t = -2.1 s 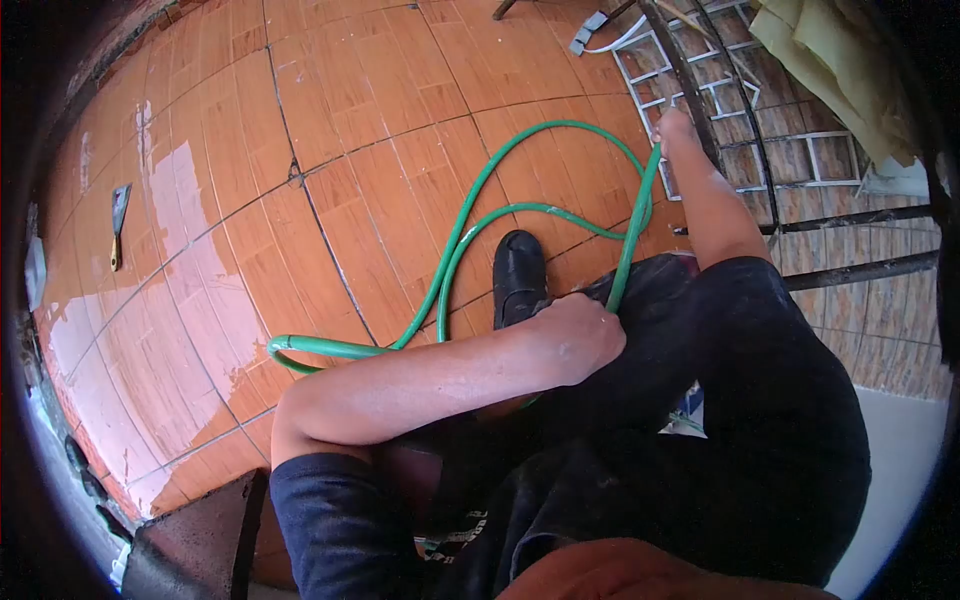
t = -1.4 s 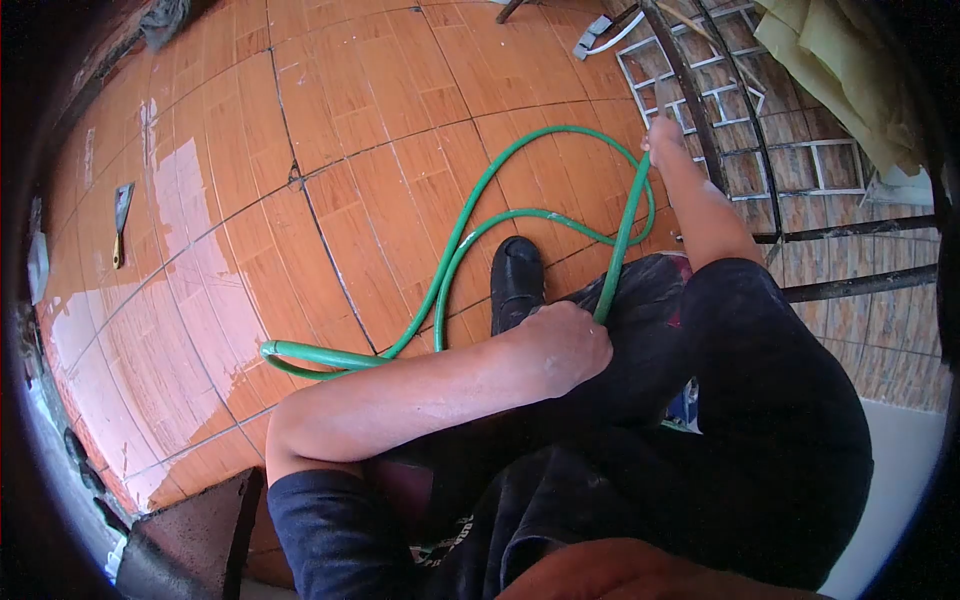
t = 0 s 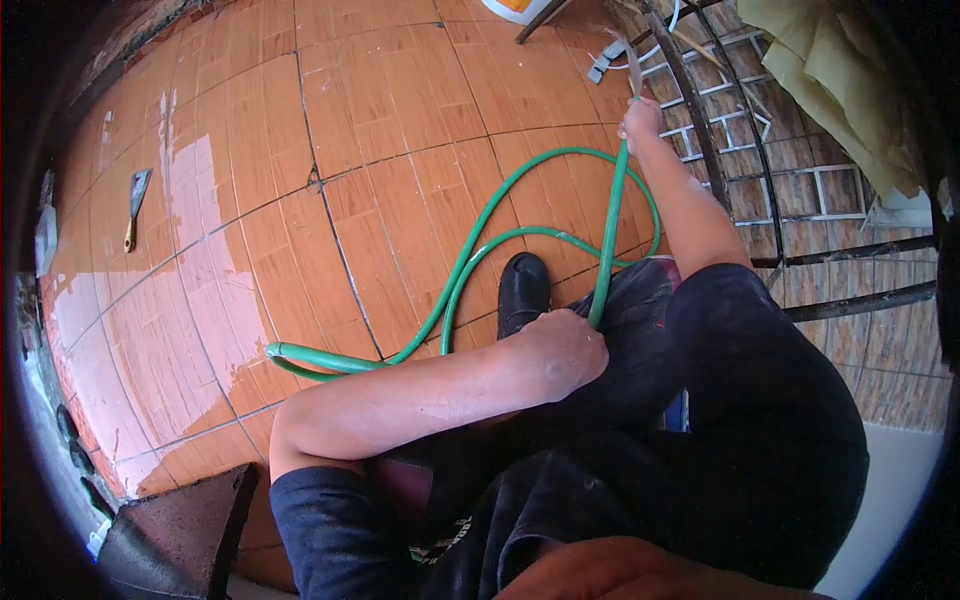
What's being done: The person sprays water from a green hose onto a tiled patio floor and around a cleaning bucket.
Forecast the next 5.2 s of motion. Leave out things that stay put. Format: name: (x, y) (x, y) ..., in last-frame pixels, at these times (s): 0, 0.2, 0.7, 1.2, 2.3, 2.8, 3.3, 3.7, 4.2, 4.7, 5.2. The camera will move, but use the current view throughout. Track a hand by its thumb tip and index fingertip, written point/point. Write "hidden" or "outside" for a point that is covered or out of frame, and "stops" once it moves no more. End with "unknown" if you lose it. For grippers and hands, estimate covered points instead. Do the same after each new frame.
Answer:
green garden hose: (609, 243) (607, 239) (604, 235) (603, 232) (602, 229) (607, 223) (638, 209) stops
right hand: (630, 102)/(631, 100) (629, 100)/(625, 98) (626, 88)/(627, 89) (622, 85)/(625, 84) (623, 81)/(625, 82) (630, 73)/(634, 72) (687, 41)/(693, 40) (695, 46)/(703, 49) stops

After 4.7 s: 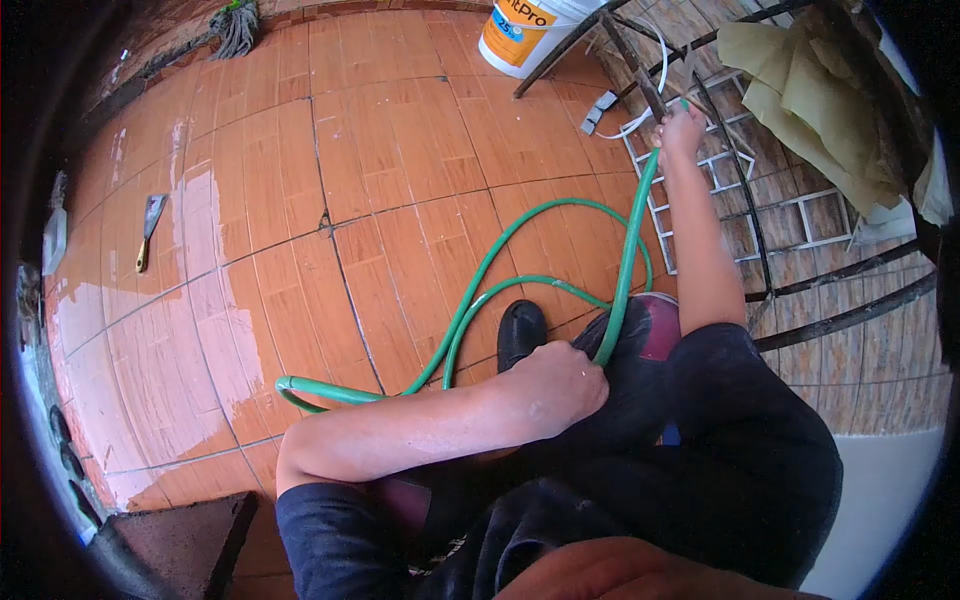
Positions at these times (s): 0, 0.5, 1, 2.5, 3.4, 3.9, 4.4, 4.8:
green garden hose: (629, 258) (628, 258) (628, 259) (572, 253) stops
left hand: (567, 400)/(569, 395) (563, 400)/(567, 396) (563, 405)/(565, 401) (539, 364)/(535, 361) (536, 363)/(532, 362) (536, 361)/(531, 360) (535, 364)/(528, 362) (530, 367)/(530, 363)
right hand: (673, 102)/(680, 103) (671, 101)/(679, 103) (665, 103)/(671, 105) (588, 127)/(592, 125) (587, 128)/(591, 126) (587, 129)/(591, 124) stops

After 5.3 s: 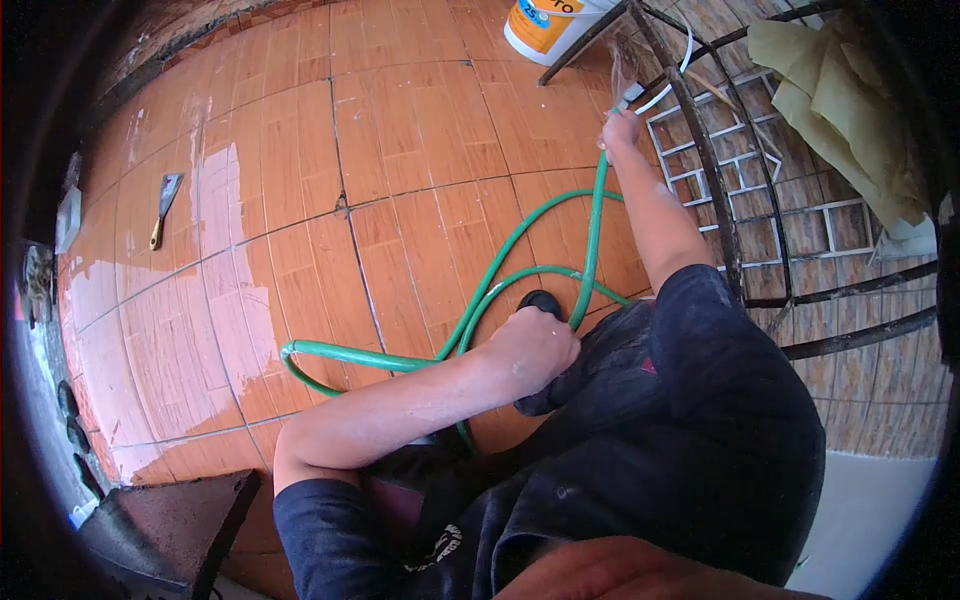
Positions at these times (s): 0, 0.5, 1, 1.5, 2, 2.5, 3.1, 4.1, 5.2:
green garden hose: (594, 243) (576, 245) (556, 236) (555, 240) (555, 247) (553, 248) (543, 242) (524, 224) (517, 229)
left hand: (549, 359)/(544, 357) (550, 381)/(550, 378) (545, 387)/(538, 388) (546, 398)/(542, 395) (545, 401)/(544, 398) (544, 404)/(543, 397) (534, 400)/(534, 396) (529, 382)/(524, 386) (531, 388)/(527, 388)
right hand: (608, 113)/(610, 111) (548, 101)/(552, 98) (542, 83)/(544, 81) (521, 82)/(525, 78) (526, 97)/(529, 96) (506, 97)/(509, 96) (498, 80)/(502, 78) (449, 77)/(450, 73) (435, 86)/(436, 83)

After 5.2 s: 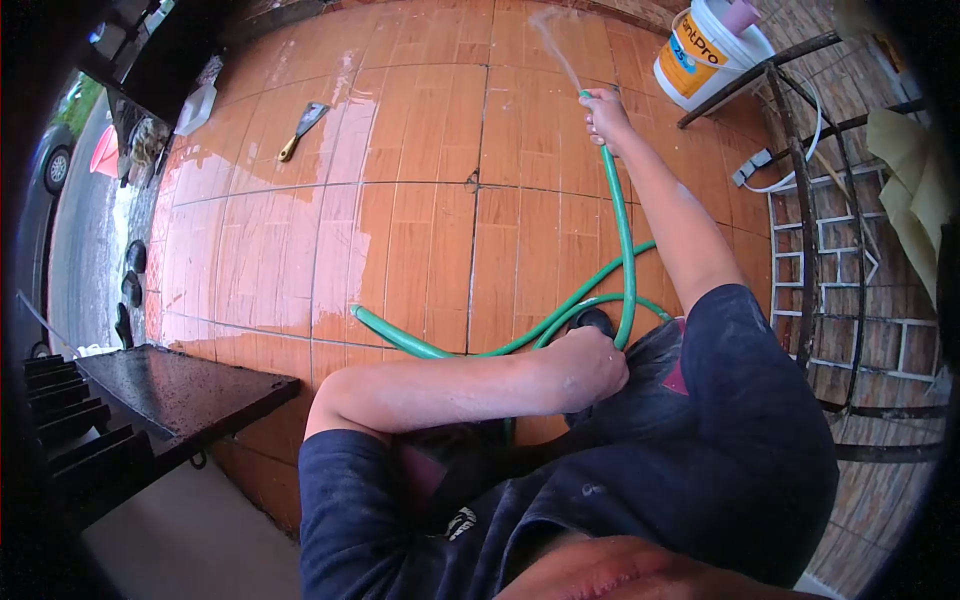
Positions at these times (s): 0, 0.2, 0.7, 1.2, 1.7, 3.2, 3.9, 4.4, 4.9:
green garden hose: (626, 242) (621, 242) (613, 240) (598, 238) (596, 240) (580, 241) (572, 244) stops
left hand: (592, 383)/(588, 382) (593, 383)/(589, 382) (590, 387)/(586, 386) (589, 395)/(586, 390) (589, 397)/(586, 393) (584, 408)/(590, 401) stops
right hand: (583, 99)/(585, 96) (575, 97)/(577, 95) (551, 97)/(552, 95) (526, 93)/(527, 89) (511, 96)/(512, 94) (456, 100)/(457, 93) (434, 100)/(433, 93) (430, 106)/(429, 98) (420, 108)/(419, 99)

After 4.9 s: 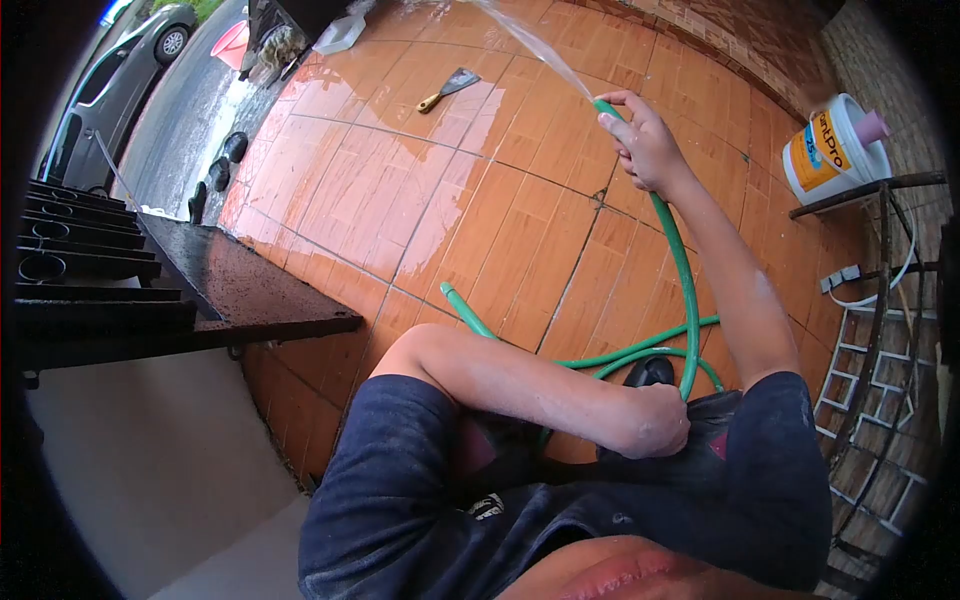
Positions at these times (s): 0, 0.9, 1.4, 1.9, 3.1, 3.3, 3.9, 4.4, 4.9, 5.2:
green garden hose: (690, 291) (688, 292) (697, 311) (704, 325) (713, 359) (712, 359) (721, 352) (730, 353) stops
left hand: (640, 441)/(644, 436) (640, 445)/(644, 440) (638, 438)/(636, 434) (641, 438)/(638, 435) (639, 424)/(635, 422) (645, 423)/(641, 421) (658, 400)/(658, 394) stops
right hand: (604, 116)/(602, 108) (609, 117)/(607, 111) (736, 182)/(740, 184) (717, 188)/(720, 186) (749, 250)/(754, 249) (758, 260)/(764, 263) (779, 269)/(786, 271) (790, 266)/(795, 268) (800, 268)/(806, 272) (802, 268)/(808, 273)

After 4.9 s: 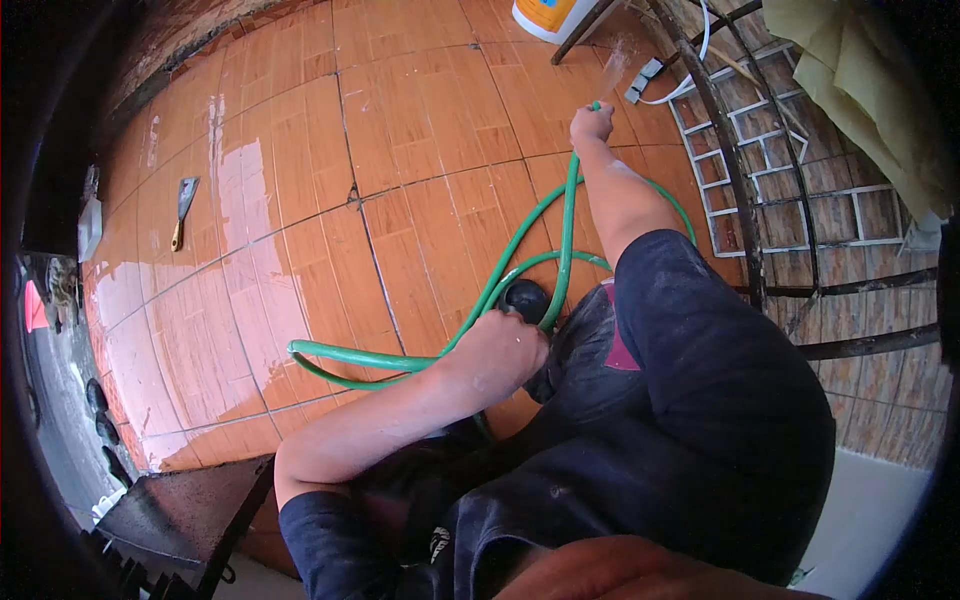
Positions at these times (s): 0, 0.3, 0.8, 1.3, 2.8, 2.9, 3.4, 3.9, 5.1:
green garden hose: (567, 243) (569, 241) (570, 241) (570, 242) (605, 260) (608, 261) (608, 258) (591, 238) (590, 241)
left hand: (517, 356)/(514, 352) (519, 356)/(515, 354) (517, 357)/(514, 357) (515, 355)/(511, 355) (544, 323)/(551, 302) (546, 324)/(552, 303) (540, 335)/(548, 317) (538, 336)/(540, 316) (534, 344)/(540, 320)
right hand: (587, 106)/(597, 104) (590, 105)/(600, 104) (590, 104)/(598, 103) (590, 105)/(598, 103) (653, 134)/(661, 138) (652, 134)/(659, 135) (621, 115)/(625, 113) (618, 86)/(623, 84) (612, 81)/(619, 78)

